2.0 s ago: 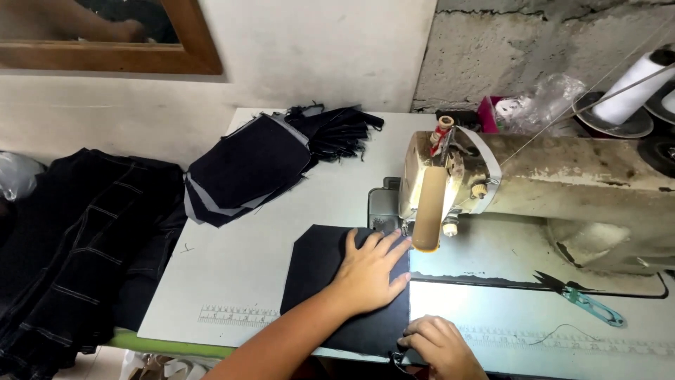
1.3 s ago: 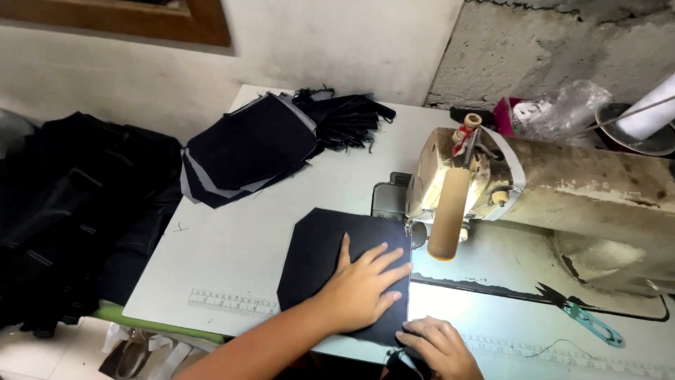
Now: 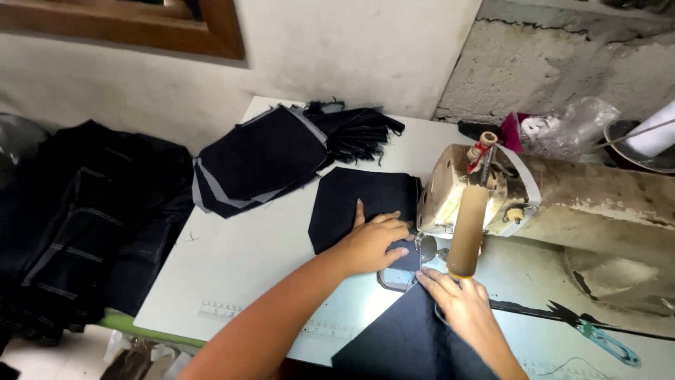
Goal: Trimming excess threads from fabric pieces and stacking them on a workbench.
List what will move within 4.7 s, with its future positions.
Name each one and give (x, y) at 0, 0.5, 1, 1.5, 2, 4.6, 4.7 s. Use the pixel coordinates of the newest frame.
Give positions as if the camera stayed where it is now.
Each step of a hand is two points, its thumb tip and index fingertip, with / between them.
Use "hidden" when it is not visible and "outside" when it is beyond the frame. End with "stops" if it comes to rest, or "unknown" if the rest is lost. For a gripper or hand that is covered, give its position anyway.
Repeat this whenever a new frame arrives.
dark denim pocket piece: (365, 214) (362, 199) stops
dark denim pocket piece: (413, 343) (375, 332) (352, 316) (354, 310) (358, 298) (367, 269) (366, 285)
left hand: (406, 252)/(412, 241) (392, 311)/(417, 293) (415, 306)/(424, 271) (415, 292)/(422, 260) (416, 284)/(425, 258) (406, 251)/(413, 247) (407, 262)/(412, 235)
right hand: (444, 300)/(417, 273) (438, 351)/(424, 330) (414, 361)/(405, 338) (398, 377)/(409, 340) (431, 353)/(413, 327) unknown

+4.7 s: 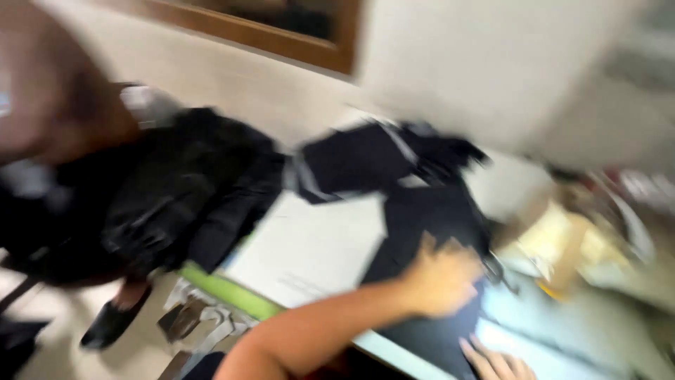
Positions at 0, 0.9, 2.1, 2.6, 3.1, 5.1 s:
dark denim pocket piece: (432, 214) (432, 214) (455, 208) (454, 207) (451, 206) (453, 197)
dark denim pocket piece: (424, 304) (421, 303) (439, 267) (438, 266) (429, 283) (431, 275)
left hand: (474, 292)/(483, 268) (468, 332)/(490, 322) (497, 252)/(491, 251) (493, 228)/(486, 226) (489, 246)/(477, 243) (440, 250)/(464, 242)
right hand: (477, 365)/(464, 336) outside/(469, 361) unknown

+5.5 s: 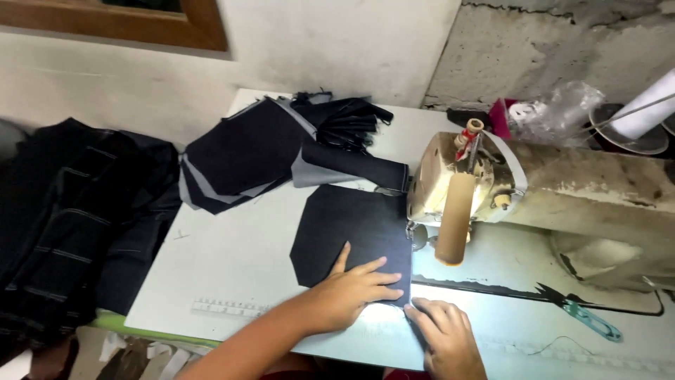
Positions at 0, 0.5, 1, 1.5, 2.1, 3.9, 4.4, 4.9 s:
dark denim pocket piece: (351, 243) (353, 224) (357, 207) (352, 204) (333, 268) (313, 186) (362, 263) (381, 317)
turquoise thread snips: (581, 312) (581, 312) (569, 306) (509, 288) (420, 262) hidden hidden (566, 329)
left hand: (361, 296)/(399, 298) (365, 269)/(403, 274) (378, 243)/(403, 241) (395, 230)/(392, 201) (398, 255)/(364, 234) (277, 122)/(282, 108) (348, 312)/(365, 315) (316, 349)/(330, 333)
right hand: (439, 346)/(408, 309) (530, 320)/(499, 293) (563, 315)/(574, 302) (492, 265)/(501, 266) (417, 263)/(434, 265) unknown

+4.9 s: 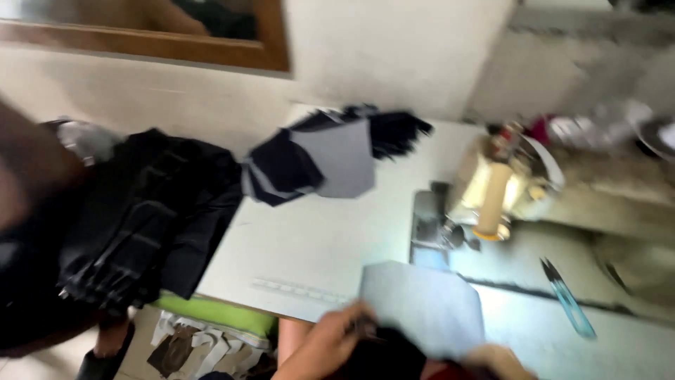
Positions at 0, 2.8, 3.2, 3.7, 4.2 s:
dark denim pocket piece: (422, 311) (423, 280) (416, 318) (450, 307) (452, 296)
left hand: (363, 329)/(376, 315) (401, 263)/(399, 242) (405, 274)/(414, 281) (428, 314)/(434, 289) (440, 279)/(448, 252)
right hand: (471, 361)/(467, 348) (520, 280)/(524, 267) (416, 298)/(421, 290) (465, 338)/(474, 313) (439, 343)/(442, 332)

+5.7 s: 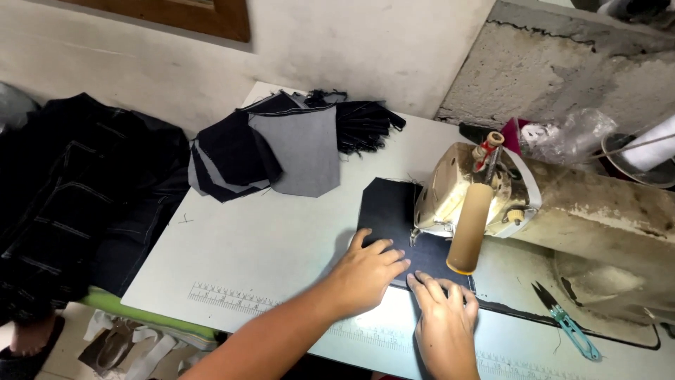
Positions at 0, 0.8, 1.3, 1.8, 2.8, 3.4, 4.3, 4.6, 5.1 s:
dark denim pocket piece: (298, 150) (298, 150) (372, 250) (374, 341) (401, 305) stops
dark denim pocket piece: (415, 237) (410, 197) (403, 186) stops
left hand: (380, 276)/(406, 262) (381, 226)/(392, 223) (381, 298)/(375, 285) (304, 377)/(335, 367) (346, 300)/(359, 284) (347, 297)/(359, 280) (320, 307)/(354, 274) (336, 301)/(354, 276) (394, 324)/(410, 295)

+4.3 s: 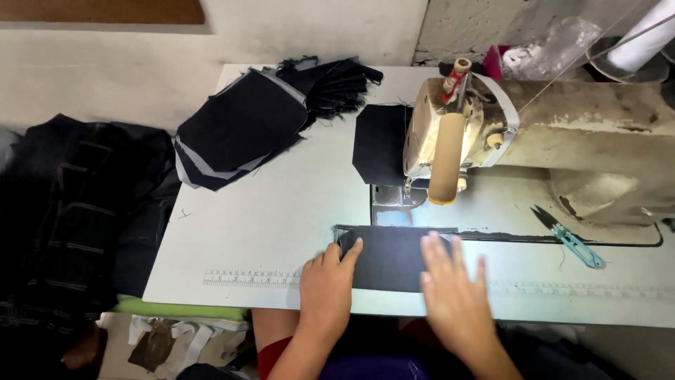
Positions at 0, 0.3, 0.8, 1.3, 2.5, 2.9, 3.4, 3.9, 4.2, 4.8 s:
dark denim pocket piece: (397, 259) (400, 262) (398, 261) (400, 260) (405, 303) (424, 284) (423, 266) (423, 250) (416, 234) (409, 201)
left hand: (331, 276)/(357, 240) (344, 268)/(357, 241) (399, 279)/(410, 249) (399, 241)/(389, 234) (434, 324)/(452, 288) (395, 285)/(407, 256) (404, 235)/(409, 208) (400, 228)/(412, 209) (401, 233)/(413, 218) (391, 232)/(408, 219)
right hand: (423, 276)/(424, 239) (372, 284)/(365, 242) (432, 262)/(433, 230) (434, 263)/(434, 231) (508, 253)/(519, 236) (405, 322)/(400, 307) (405, 302)/(410, 279) (412, 311)/(417, 280) (431, 299)/(415, 272) (441, 279)/(412, 246)

